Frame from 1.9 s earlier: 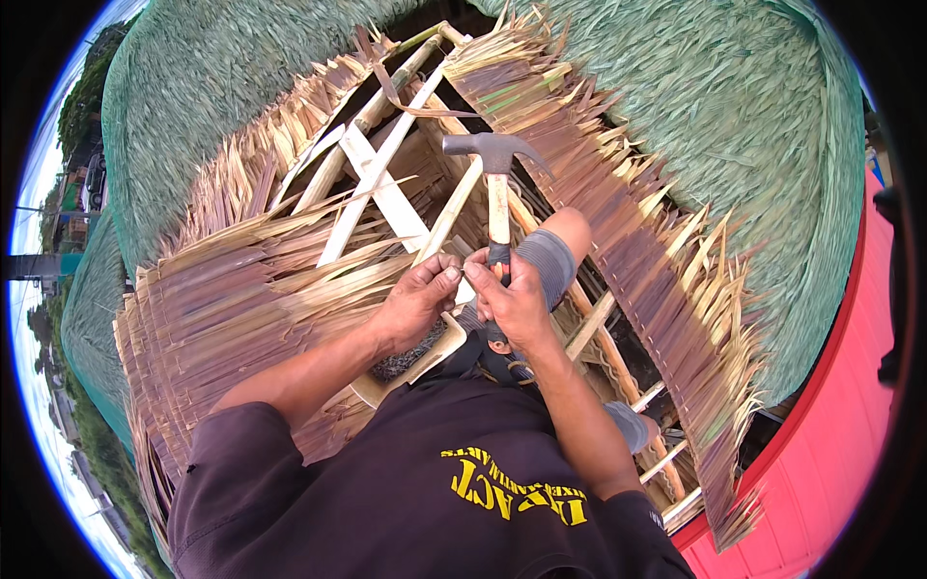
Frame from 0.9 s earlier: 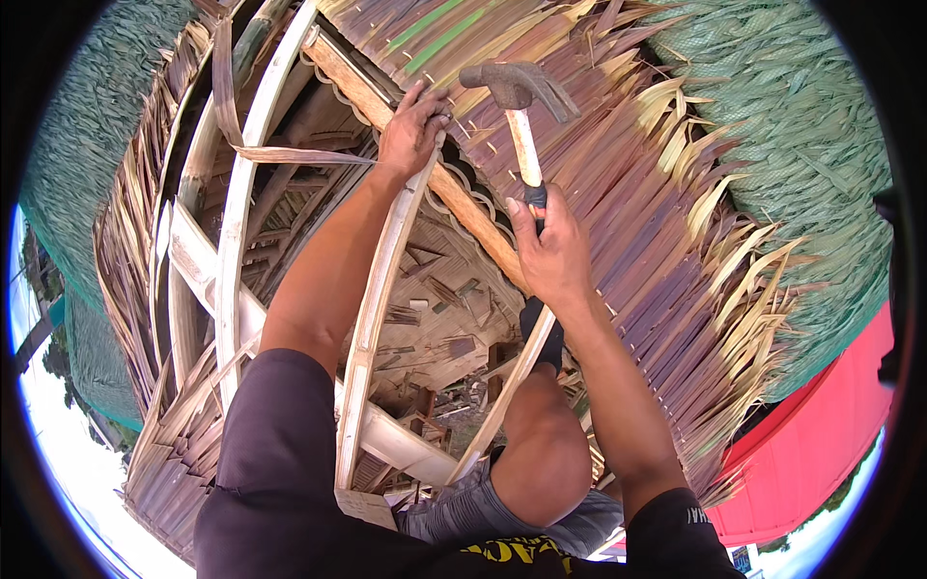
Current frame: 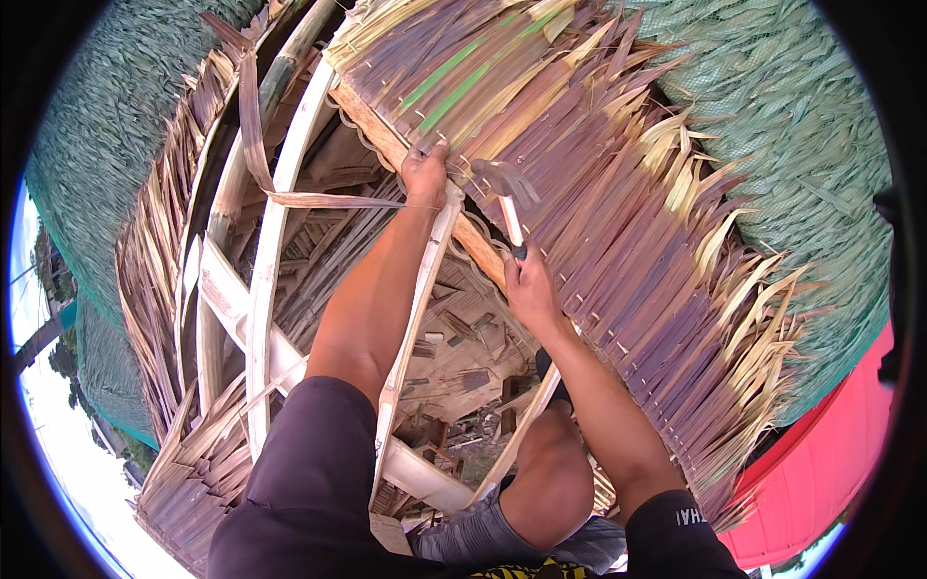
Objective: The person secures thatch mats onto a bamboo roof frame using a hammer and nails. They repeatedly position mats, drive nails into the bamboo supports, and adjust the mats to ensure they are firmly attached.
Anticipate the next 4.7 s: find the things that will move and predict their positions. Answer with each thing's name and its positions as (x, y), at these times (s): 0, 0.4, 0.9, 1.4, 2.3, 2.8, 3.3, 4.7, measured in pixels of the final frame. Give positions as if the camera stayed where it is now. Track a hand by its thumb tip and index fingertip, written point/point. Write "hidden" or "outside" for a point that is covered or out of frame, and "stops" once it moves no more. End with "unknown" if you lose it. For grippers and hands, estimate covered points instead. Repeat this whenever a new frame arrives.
claw hammer: (510, 217) (489, 191) (505, 108) (368, 38) (370, 7) outside (528, 164) outside
left hand: (443, 142)/(436, 139) (446, 142)/(435, 138) (461, 167)/(459, 162) (339, 55)/(337, 53) (370, 72)/(331, 52) (366, 72)/(323, 71) (418, 250)/(375, 198) (421, 578)/(422, 561)
right hand: (514, 249)/(525, 246) (500, 225)/(517, 228) (473, 151)/(485, 171) (387, 85)/(398, 81) (379, 76)/(389, 72) (358, 55)/(373, 52) (551, 236)/(562, 230) outside/(568, 578)

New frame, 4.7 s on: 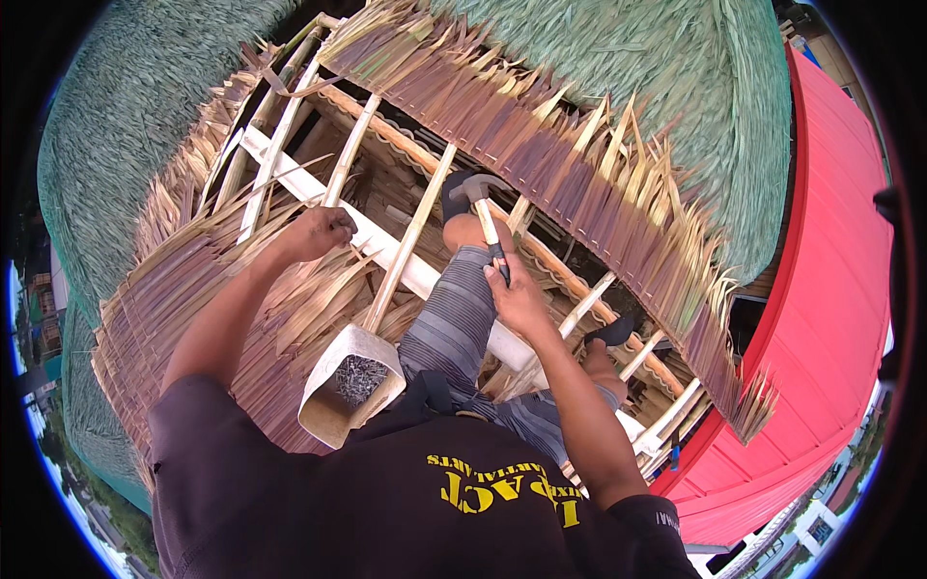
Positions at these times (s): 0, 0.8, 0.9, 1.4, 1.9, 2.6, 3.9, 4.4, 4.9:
claw hammer: (487, 224) (443, 295) (450, 290) (591, 220) (560, 229) (554, 216) (584, 227) (634, 291) (620, 294)
left hand: (346, 238)/(351, 236) (376, 381)/(370, 373) (391, 370)/(386, 366) (536, 272)/(534, 271) (523, 196)/(523, 193) (505, 189)/(497, 183) (539, 230)/(537, 223) (599, 293)/(601, 290) (603, 275)/(605, 271)
right hand: (487, 269)/(497, 266) (451, 349)/(463, 333) (452, 353)/(462, 339) (549, 269)/(546, 277) (551, 255)/(555, 257) (545, 244)/(550, 246) (564, 248)/(565, 251) (615, 297)/(610, 303) (609, 309)/(609, 312)

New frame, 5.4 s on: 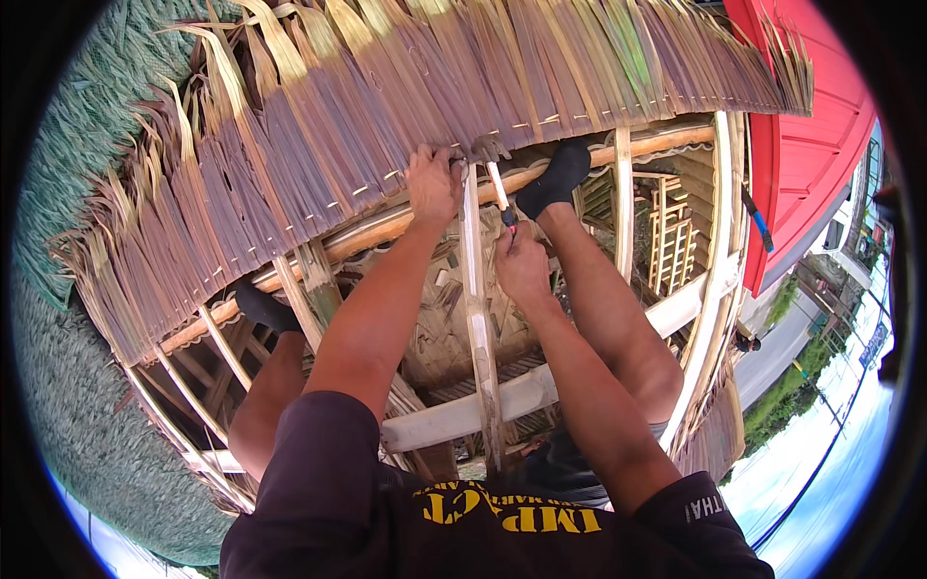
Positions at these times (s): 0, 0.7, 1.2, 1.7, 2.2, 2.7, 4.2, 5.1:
claw hammer: (497, 185) (507, 219) (515, 151) (456, 264) (364, 558) (387, 560) (669, 169) (697, 214)
left hand: (463, 169)/(452, 156) (430, 168)/(426, 171) (432, 167)/(428, 169) (319, 290)/(314, 262) (399, 551)/(396, 539) (401, 562)/(398, 554) (611, 134)/(610, 126) (593, 134)/(609, 109)
right hand: (504, 235)/(514, 237) (510, 245)/(514, 242) (518, 226)/(520, 226) (490, 317)/(500, 315) (416, 567)/(427, 533) (437, 569)/(447, 531) (672, 214)/(669, 211) (686, 188)/(682, 187)

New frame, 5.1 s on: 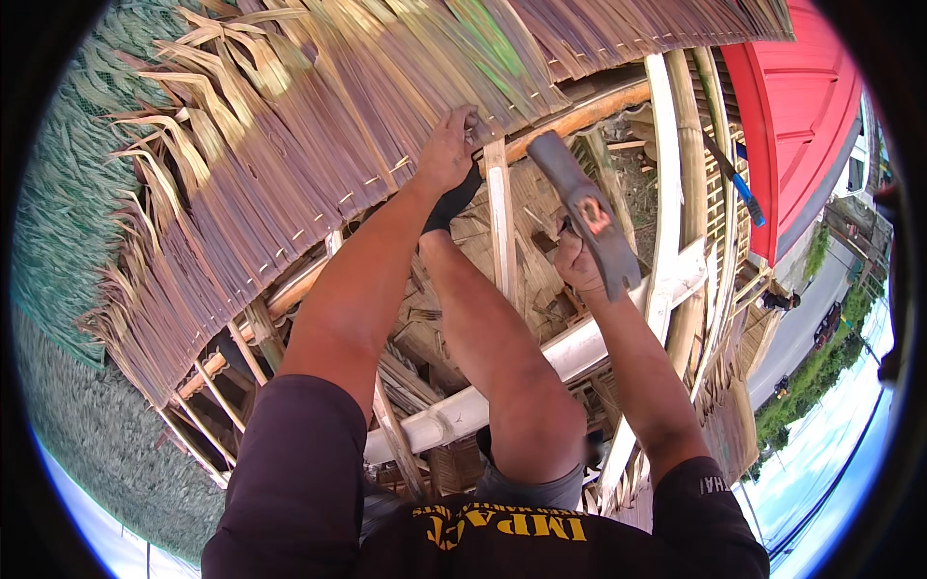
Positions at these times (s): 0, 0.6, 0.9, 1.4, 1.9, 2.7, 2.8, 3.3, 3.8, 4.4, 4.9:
claw hammer: (585, 217) (541, 166) (551, 167) (698, 138) (663, 140) (610, 92) (611, 92) (634, 18) (611, 25) (573, 2) outside
blue-handled machete: (731, 174) (731, 174) (731, 174) (723, 139) (708, 95) (743, 101) (735, 98) (714, 63) (731, 33) (703, 93) (683, 92)
brown palm thatch mat piece: (736, 20) (736, 20) (736, 20) (736, 20) (736, 20) (736, 20) (736, 20) (701, 7) outside outside hidden
left hand: (464, 144)/(473, 109) (424, 169)/(420, 137) (499, 113)/(525, 135) (697, 221)/(711, 206) (693, 209)/(697, 193) (651, 115)/(636, 103) (654, 113)/(636, 100) (672, 76)/(669, 51) (641, 73)/(647, 46) outside outside
right hand: (554, 188)/(561, 185) (547, 193)/(557, 189) (575, 215)/(581, 216) (724, 180)/(727, 174) (715, 161)/(718, 157) (703, 104)/(701, 102) (699, 93)/(698, 91) (681, 40)/(682, 37) (680, 32)/(690, 30) (689, 107)/(699, 98) (709, 157)/(712, 146)

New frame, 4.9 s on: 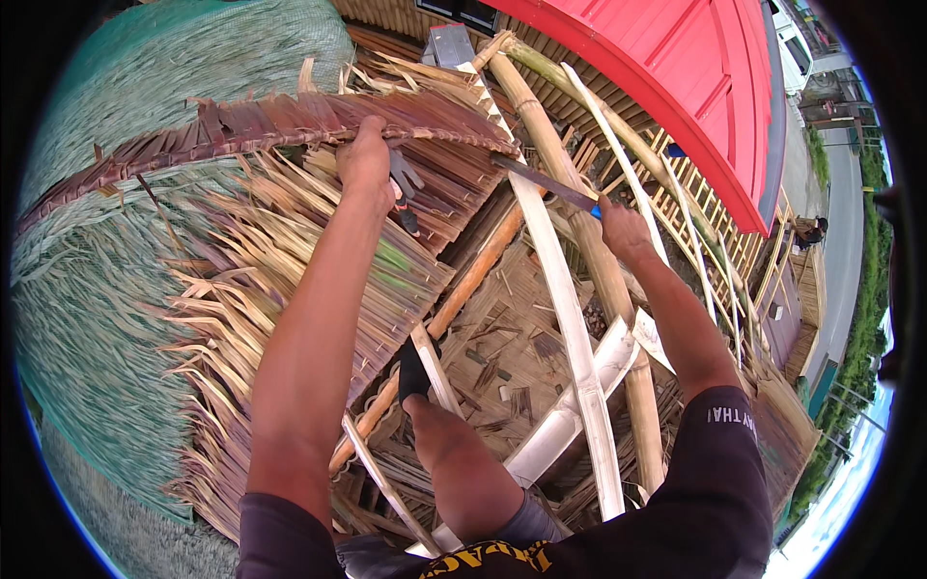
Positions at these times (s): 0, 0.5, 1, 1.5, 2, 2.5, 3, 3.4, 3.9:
claw hammer: (403, 191) (380, 178) (399, 270) (286, 319) (220, 557) outside outside outside hidden
blue-handled machete: (550, 184) (576, 194) (641, 217) stops
brown palm thatch mat piece: (275, 130) (270, 155) (420, 187) (271, 118) outside outside (410, 551) (403, 546) outside
left hand: (376, 121)/(386, 131) (327, 132)/(340, 136) (382, 210)/(389, 221) (335, 241)/(305, 295) (328, 566)/(305, 538) outside outside/(456, 569) outside/(434, 572) outside
right hand: (608, 223)/(607, 210) (611, 235)/(619, 223) (657, 235)/(660, 228) (594, 249)/(596, 229) outside (366, 568)/(339, 561) (396, 485)/(394, 469) (389, 490)/(390, 475) (415, 577)/(409, 563)

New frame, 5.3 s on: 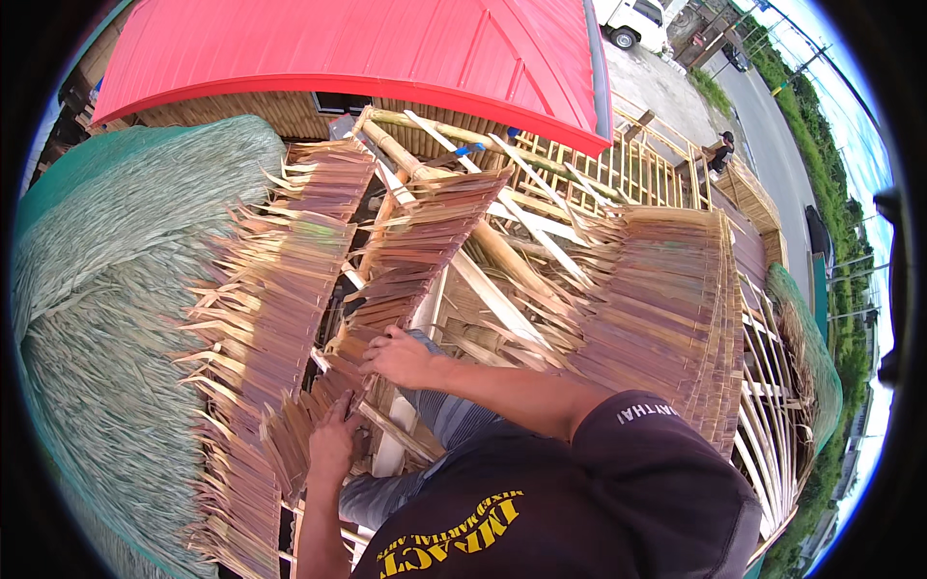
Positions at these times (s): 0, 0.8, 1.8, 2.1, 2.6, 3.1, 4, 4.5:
brown palm thatch mat piece: (388, 297) (371, 357) (367, 373) (362, 411) (362, 411) (374, 373) (370, 298) (510, 256)
left hand: (358, 431)/(360, 422) (423, 562)/(420, 559) (389, 552)/(387, 550) (364, 488)/(380, 478) (379, 463)/(393, 453) (331, 492)/(321, 485) (350, 410)/(345, 407) (429, 300)/(426, 297)
right hand: (382, 372)/(362, 371) (374, 430)/(372, 421) (353, 445)/(350, 441) (359, 467)/(356, 467) (375, 446)/(378, 448) (398, 388)/(399, 398) (409, 300)/(419, 321) (507, 284)/(502, 296)

